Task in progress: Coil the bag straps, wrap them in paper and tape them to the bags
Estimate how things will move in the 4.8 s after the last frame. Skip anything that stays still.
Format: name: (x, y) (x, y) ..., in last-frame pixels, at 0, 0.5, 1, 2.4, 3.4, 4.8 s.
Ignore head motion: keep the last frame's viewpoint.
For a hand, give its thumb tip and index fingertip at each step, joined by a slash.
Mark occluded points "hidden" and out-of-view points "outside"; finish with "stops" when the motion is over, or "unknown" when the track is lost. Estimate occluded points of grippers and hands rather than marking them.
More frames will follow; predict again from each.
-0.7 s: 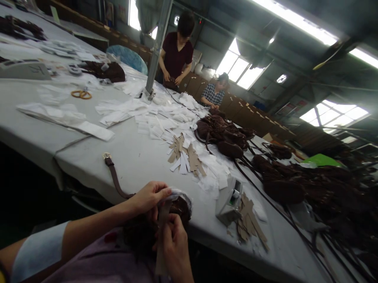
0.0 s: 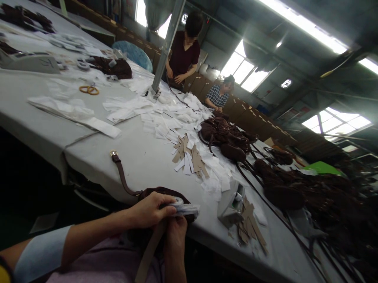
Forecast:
brown bag with straps: (159, 220) (158, 220) (157, 220) (159, 224) (161, 229) (165, 232)
brown and white paper strip: (152, 248) (158, 250) (174, 223) (179, 214) (184, 216) (185, 216)
left hand: (177, 209)/(179, 212) (176, 209)/(181, 212) (176, 207)/(179, 199) (179, 207)/(178, 212) (175, 225)/(166, 231) (189, 206)/(178, 219)
right hand: (170, 203)/(165, 205) (167, 216)/(169, 204) (176, 210)/(175, 203) (183, 229)/(183, 218) (183, 216)/(183, 199) (189, 223)/(186, 210)

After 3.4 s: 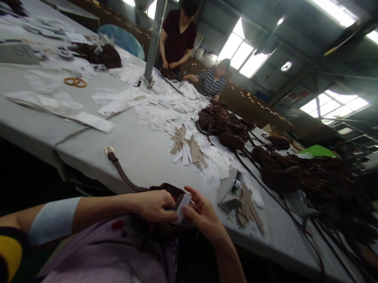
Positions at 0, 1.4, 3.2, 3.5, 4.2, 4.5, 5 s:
brown bag with straps: (161, 220) (165, 223) (176, 216) (176, 215) (168, 214) (171, 215) (170, 217)
brown and white paper strip: (183, 207) (184, 207) (185, 202) (187, 202) (185, 203) (186, 200) (185, 199)
piece of clear tape: hidden hidden hidden (218, 217) (187, 208) (186, 205) hidden
left hand: (175, 216)/(166, 222) (187, 197)/(177, 210) (183, 200)/(180, 209) (186, 202)/(183, 208) (189, 201)/(183, 208) (190, 192)/(184, 201) (188, 190)/(182, 197)
right hand: (182, 207)/(182, 190) (188, 213)/(185, 200) unknown

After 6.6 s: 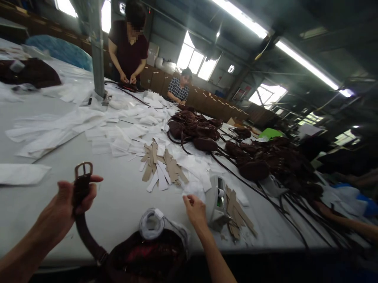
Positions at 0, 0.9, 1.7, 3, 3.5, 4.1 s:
brown bag with straps: (145, 258) (144, 279) outside outside outside outside
thin white paper sleeve: (194, 191) (176, 216) outside (167, 263) (157, 255) (163, 248)
left hand: (71, 177)/(99, 177) (150, 213)/(146, 220) outside/(148, 280) outside/(139, 261) outside/(143, 223) outside/(135, 258)
right hand: (184, 197)/(183, 199) (182, 221)/(181, 222) (163, 278)/(157, 282) (158, 266)/(149, 260) (158, 257)/(151, 257) (150, 256)/(139, 263)

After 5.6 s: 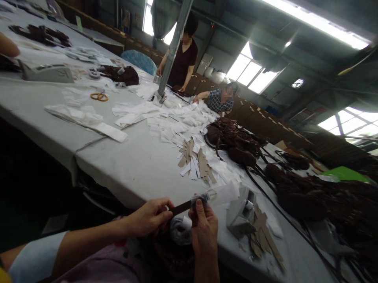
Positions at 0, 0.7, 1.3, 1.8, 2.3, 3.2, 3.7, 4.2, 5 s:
brown bag with straps: (174, 248) (169, 245) (164, 244) (139, 238) (140, 254) (158, 238) (170, 245) (166, 256) (177, 216)
thin white paper sleeve: (213, 197) (192, 197) (186, 194) (163, 194) (156, 212) (176, 220) (179, 223) (182, 226) (195, 165)
left hand: (176, 212)/(176, 211) (178, 210)/(179, 192) (161, 223)/(165, 221) (148, 207)/(154, 203) (142, 216)/(145, 226) (163, 232)/(161, 241) (161, 231)/(156, 243) (159, 234)/(155, 252) (177, 161)/(172, 170)
right hand: (197, 198)/(195, 198) (180, 201)/(177, 200) (182, 193)/(179, 193) (153, 206)/(149, 211) (167, 211)/(150, 225) (198, 197)/(193, 195) (213, 199)/(210, 195) (221, 204)/(214, 204) (222, 165)/(215, 168)

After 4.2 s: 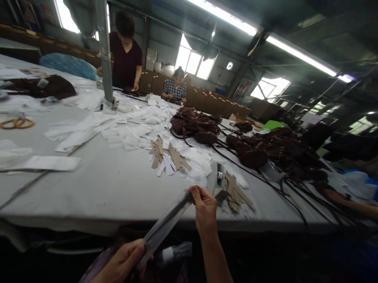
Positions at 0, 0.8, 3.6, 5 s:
brown bag with straps: (157, 261) (159, 218) (165, 204) (160, 224)
thin white paper sleeve: (165, 224) (163, 162) (154, 171) (166, 168)
left hand: (145, 245)/(148, 264) (144, 166)/(142, 176) (144, 179)/(144, 188) (165, 168)/(163, 176)
right hand: (192, 187)/(188, 189) (185, 152)/(182, 157) (184, 178)/(183, 172) (181, 168)/(177, 166)

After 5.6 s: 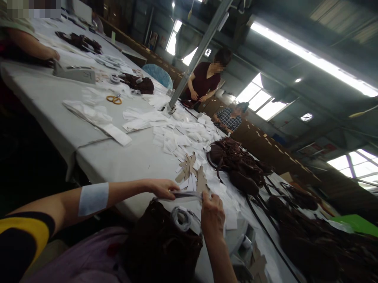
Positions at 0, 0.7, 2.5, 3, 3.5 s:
thin white paper sleeve: (186, 193) (186, 190) (183, 198) (184, 202) (180, 195)
right hand: (210, 201)/(204, 192) (189, 189)/(189, 189) (181, 200)/(182, 203) (185, 201)/(186, 197) (184, 197)/(180, 198)

